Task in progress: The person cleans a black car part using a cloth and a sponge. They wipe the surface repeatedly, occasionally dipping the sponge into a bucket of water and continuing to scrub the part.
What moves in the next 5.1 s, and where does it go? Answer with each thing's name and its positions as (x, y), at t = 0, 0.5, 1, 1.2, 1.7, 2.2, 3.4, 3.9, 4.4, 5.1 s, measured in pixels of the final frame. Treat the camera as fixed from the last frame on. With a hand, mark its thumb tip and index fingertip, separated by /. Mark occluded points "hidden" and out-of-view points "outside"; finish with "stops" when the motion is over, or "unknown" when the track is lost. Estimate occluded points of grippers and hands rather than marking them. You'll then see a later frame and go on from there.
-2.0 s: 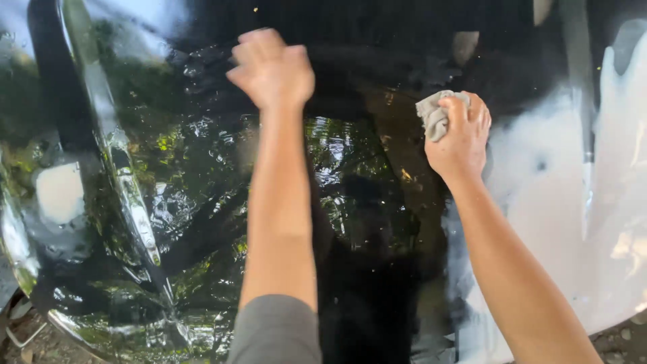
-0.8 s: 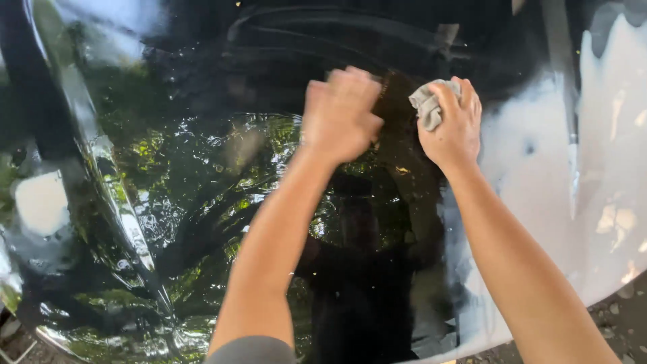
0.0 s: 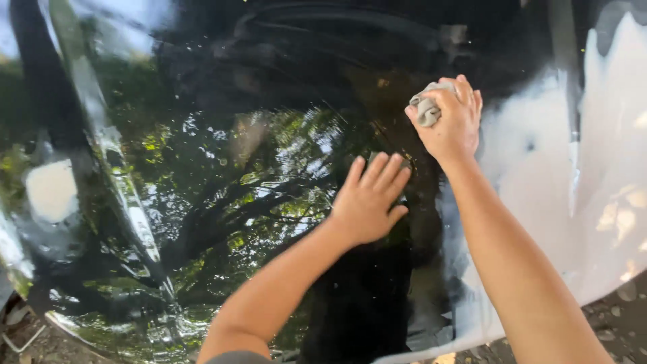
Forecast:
crumpled gray cloth: (430, 105) (398, 99) (494, 126) (507, 108) (521, 123) (539, 129) (515, 119) (493, 112) stops
thin dark sanding sponge: (384, 171) (413, 132) (443, 92) (454, 76) hidden hidden (295, 64) (267, 85) (292, 88) hidden
left hand: (396, 194)/(396, 152) (449, 177)/(444, 138) (432, 101)/(417, 66) (464, 126)/(459, 85) (464, 146)/(461, 102) (462, 120)/(457, 88) (361, 95)/(338, 69) (326, 98)/(300, 80) (351, 91)/(330, 77) (424, 105)/(409, 79)
right hand: (412, 112)/(427, 100) (391, 97)/(403, 85) (480, 120)/(496, 112) (492, 109)/(508, 101) (505, 109)/(516, 105) (537, 113)/(538, 105) (503, 119)/(510, 108) (484, 118)/(493, 109) (484, 110)/(494, 99) (485, 115)/(492, 102)

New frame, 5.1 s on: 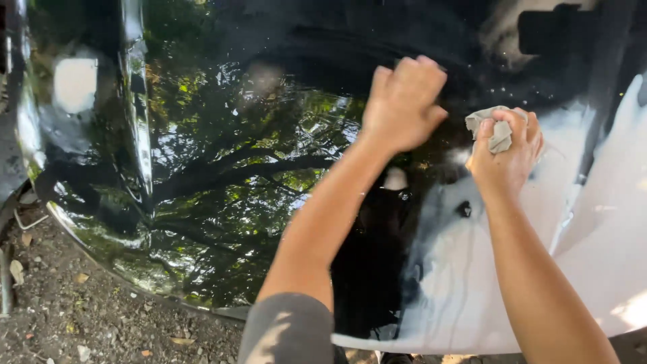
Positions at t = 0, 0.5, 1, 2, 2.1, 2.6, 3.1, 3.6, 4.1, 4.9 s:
crumpled gray cloth: (492, 128) (503, 130) (506, 135) (498, 135) (497, 135) (485, 132) (498, 139) (504, 139) (499, 136) (472, 143)
left hand: (427, 98)/(419, 66) (443, 97)/(430, 69) (388, 130)/(373, 100) (391, 123)/(372, 92) (427, 187)/(416, 149) (419, 221)/(401, 178) (437, 193)/(428, 156) (427, 161)/(417, 123) (321, 137)/(294, 116) (298, 181)/(273, 159)
right hand: (487, 127)/(498, 116) (500, 120)/(507, 114) (495, 124)/(501, 118) (488, 120)/(492, 117) (480, 123)/(491, 115) (462, 139)/(485, 116) (493, 125)/(494, 116) (517, 125)/(510, 118) (493, 127)/(494, 115) (455, 159)/(467, 140)

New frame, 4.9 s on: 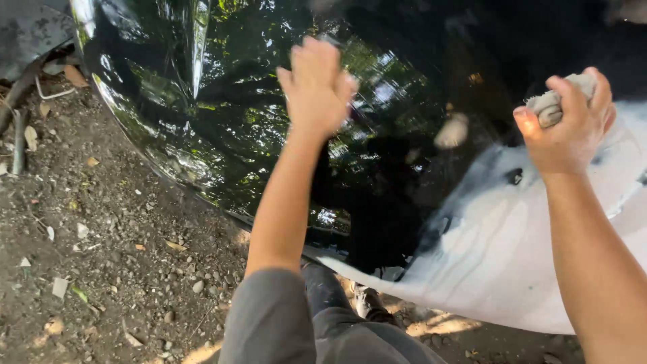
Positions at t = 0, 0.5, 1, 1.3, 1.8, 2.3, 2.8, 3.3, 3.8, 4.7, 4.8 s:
crumpled gray cloth: (554, 102) (393, 83) (516, 133) (512, 129) (512, 134) (508, 139) (522, 135) (515, 143) (472, 168) (479, 169) (477, 166)
thin dark sanding sponge: hidden hidden (444, 171) (413, 153) (363, 123) (315, 95) (385, 134) (456, 174) hidden hidden hidden
left hand: (360, 93)/(343, 60) (424, 133)/(413, 94) (447, 187)/(446, 150) (341, 110)/(314, 84) (293, 125)/(260, 108) (361, 111)/(333, 85) (462, 133)/(447, 93) (480, 188)/(470, 147) (422, 204)/(405, 167) (396, 223)/(373, 192) (333, 190)/(311, 168)
right hand: (527, 117)/(551, 98) (394, 82)/(404, 75) (496, 134)/(511, 131) (498, 140)/(510, 132) (500, 143)/(509, 137) (488, 137)/(503, 126) (513, 134)/(516, 123) (510, 137)/(511, 124) (453, 174)/(460, 160) (458, 170)/(465, 160) (460, 169)/(466, 159)

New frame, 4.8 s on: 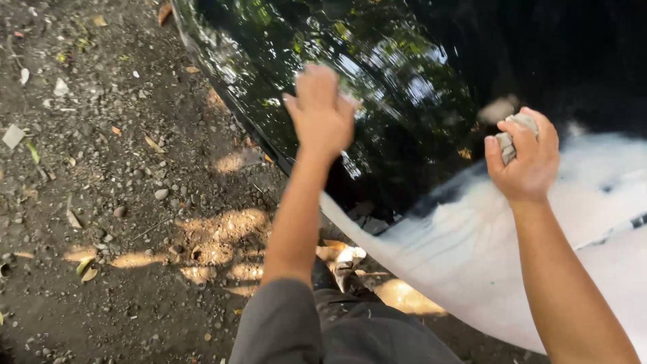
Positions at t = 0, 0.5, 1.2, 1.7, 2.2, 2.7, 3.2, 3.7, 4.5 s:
left hand: (363, 114)/(352, 82) (362, 105)/(342, 78) (433, 202)/(426, 162) (383, 184)/(366, 151) (348, 162)/(325, 134) (313, 140)/(283, 125) (317, 144)/(286, 127) (289, 157)/(264, 143) (327, 140)/(301, 117)

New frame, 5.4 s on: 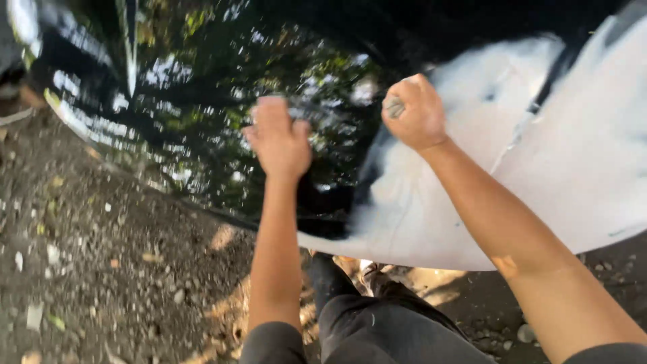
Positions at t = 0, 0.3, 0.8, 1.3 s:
crumpled gray cloth: (394, 106) (330, 90) (446, 117) (447, 118)
left hand: (309, 128)/(288, 105) (389, 142)/(383, 103) (382, 117)/(382, 77) (380, 64)/(379, 33)
right hand: (385, 104)/(389, 98) (332, 88)/(336, 77) (436, 112)/(447, 107) (438, 113)/(447, 104)

